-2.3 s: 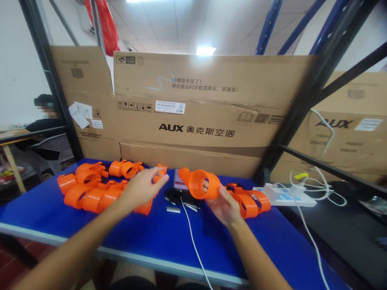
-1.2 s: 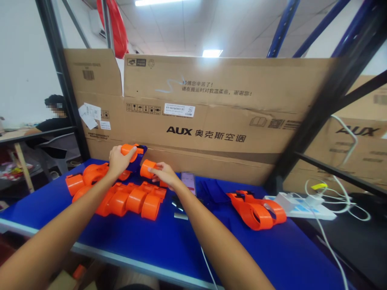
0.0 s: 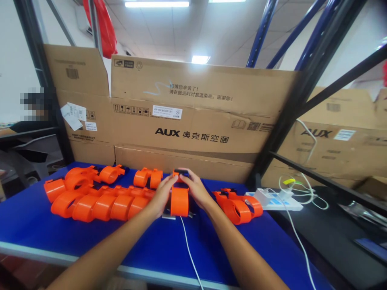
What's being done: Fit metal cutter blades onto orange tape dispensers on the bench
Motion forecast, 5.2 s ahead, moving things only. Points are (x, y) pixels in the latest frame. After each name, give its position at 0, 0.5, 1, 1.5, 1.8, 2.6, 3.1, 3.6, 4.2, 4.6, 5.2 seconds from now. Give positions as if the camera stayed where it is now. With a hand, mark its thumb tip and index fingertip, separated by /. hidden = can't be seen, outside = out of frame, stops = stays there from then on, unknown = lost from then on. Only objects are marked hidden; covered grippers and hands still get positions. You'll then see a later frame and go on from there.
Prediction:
orange tape dispenser: (180, 199) (177, 217) (175, 222) (177, 221) (176, 221) (176, 220) (171, 216) (170, 218) (171, 222) (174, 225) (177, 230)
left hand: (177, 177)/(178, 175) (176, 188)/(175, 183) (176, 189)/(176, 186) (177, 190)/(177, 191) (176, 190)/(176, 191) (176, 188)/(175, 190) (171, 181)/(178, 195) (169, 185)/(169, 191) (172, 187)/(171, 191) (175, 189)/(174, 192) (179, 193)/(178, 196)
right hand: (180, 175)/(179, 170) (183, 196)/(184, 196) (182, 198)/(183, 201) (185, 198)/(187, 204) (185, 198)/(188, 205) (185, 197)/(187, 204) (182, 197)/(179, 199) (205, 191)/(201, 190) (210, 201)/(208, 200) (211, 205)/(210, 202) (202, 227)/(205, 223)

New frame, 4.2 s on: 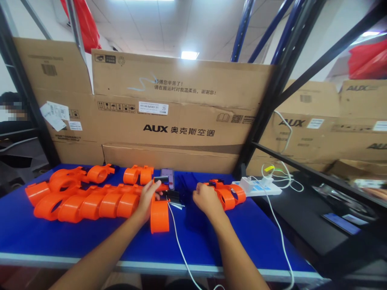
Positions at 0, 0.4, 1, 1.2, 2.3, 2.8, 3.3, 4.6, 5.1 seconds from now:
orange tape dispenser: (160, 213) (161, 216) (165, 221) (165, 220) (162, 221) (161, 221) (162, 213) (165, 223) (163, 225)
left hand: (160, 181)/(161, 184) (163, 182)/(163, 186) (167, 186)/(167, 189) (168, 187)/(167, 189) (167, 186)/(165, 191) (167, 186)/(166, 190) (163, 179)/(166, 185) (167, 186)/(167, 191) (166, 186)/(168, 191)
right hand: (199, 191)/(197, 191) (199, 195)/(198, 193) (189, 216)/(192, 212) (175, 193)/(175, 180) (171, 194)/(168, 184) (171, 194)/(168, 183) (174, 193)/(169, 183) (172, 195)/(169, 186) (175, 195)/(170, 191)

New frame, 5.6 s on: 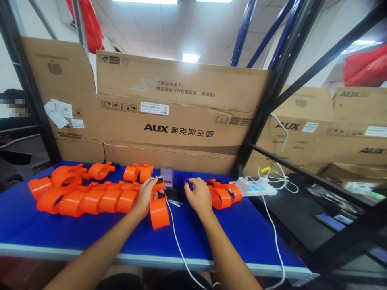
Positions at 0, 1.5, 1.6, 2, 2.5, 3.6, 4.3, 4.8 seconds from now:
orange tape dispenser: (159, 210) (152, 214) (149, 214) (151, 213) (157, 215) (161, 221) (155, 212) (153, 209)
metal cutter blade: hidden (157, 177) (154, 176) (155, 176) (161, 180) (169, 185) (181, 177) hidden
small black tool: hidden (175, 182) (176, 183) (170, 193) hidden hidden hidden hidden
left hand: (157, 177)/(159, 183) (151, 174)/(161, 190) (146, 173)/(158, 189) (148, 172)/(159, 190) (157, 177)/(162, 188) (168, 188)/(170, 187) (159, 179)/(159, 184) (156, 176)/(158, 184)
right hand: (187, 181)/(187, 183) (178, 186)/(175, 182) (179, 186)/(177, 182) (170, 194)/(168, 189) (175, 187)/(172, 185) (173, 186)/(173, 187) (185, 178)/(185, 179) (175, 197)/(175, 197)

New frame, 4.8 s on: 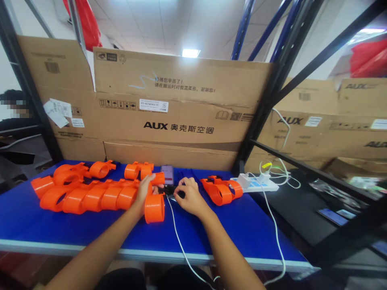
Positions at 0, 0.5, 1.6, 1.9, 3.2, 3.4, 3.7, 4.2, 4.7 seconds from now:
orange tape dispenser: (154, 205) (158, 201) (181, 184) (165, 194) (151, 210) (149, 205) (141, 194) (143, 183) (113, 170)
orange tape dispenser: (100, 169) (100, 169) (100, 169) (100, 169) (100, 161) (102, 154) (107, 155) (106, 155) (90, 141)
left hand: (156, 173)/(159, 182) (155, 172)/(156, 180) (179, 212)/(180, 213) (178, 235)/(179, 238) (107, 161)/(100, 161) (108, 155)/(102, 155) (114, 155)/(108, 154) (113, 155)/(107, 154) (99, 140)/(90, 141)
right hand: (176, 194)/(176, 194) (170, 198)/(167, 185) (196, 171)/(181, 184) (173, 185)/(165, 185) (158, 217)/(154, 198) (152, 210)/(150, 193) (142, 199)/(142, 183) (143, 186)/(144, 173) (111, 165)/(115, 166)

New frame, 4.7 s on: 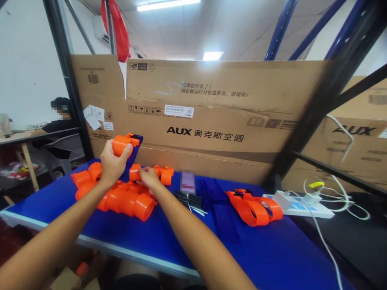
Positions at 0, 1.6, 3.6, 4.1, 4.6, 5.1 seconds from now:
orange tape dispenser: (123, 146) (196, 187) (194, 195) (193, 196) (201, 190) (211, 189)
orange tape dispenser: (96, 170) (96, 170) (107, 168) (109, 169) (141, 154) (171, 167)
left hand: (129, 144)/(121, 145) (142, 166)/(143, 170) (110, 173)/(107, 163) (109, 165)/(110, 161) (134, 148)/(137, 146) (167, 163)/(168, 159)
right hand: (135, 168)/(139, 170) (197, 174)/(200, 176) (193, 179)/(194, 180) (193, 179)/(195, 181) (201, 176)/(204, 176) (210, 175)/(212, 176)

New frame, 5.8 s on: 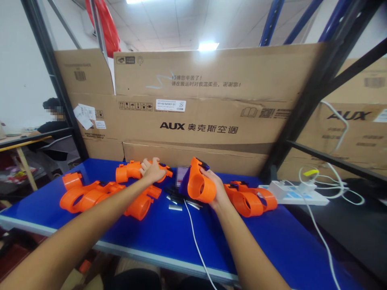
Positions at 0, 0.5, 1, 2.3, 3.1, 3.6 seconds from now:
orange tape dispenser: (200, 184) (200, 184) (197, 185) (176, 197) (177, 203) (180, 204)
left hand: (166, 170)/(160, 160) (112, 164)/(112, 163) (104, 184)/(106, 178) (177, 175)/(176, 173) (178, 174)/(178, 174) (180, 177)/(181, 175)
right hand: (201, 170)/(203, 170) (199, 169)/(200, 168) (195, 169)/(196, 167) (188, 178)/(187, 175) (188, 183)/(186, 188) (190, 184)/(194, 194)

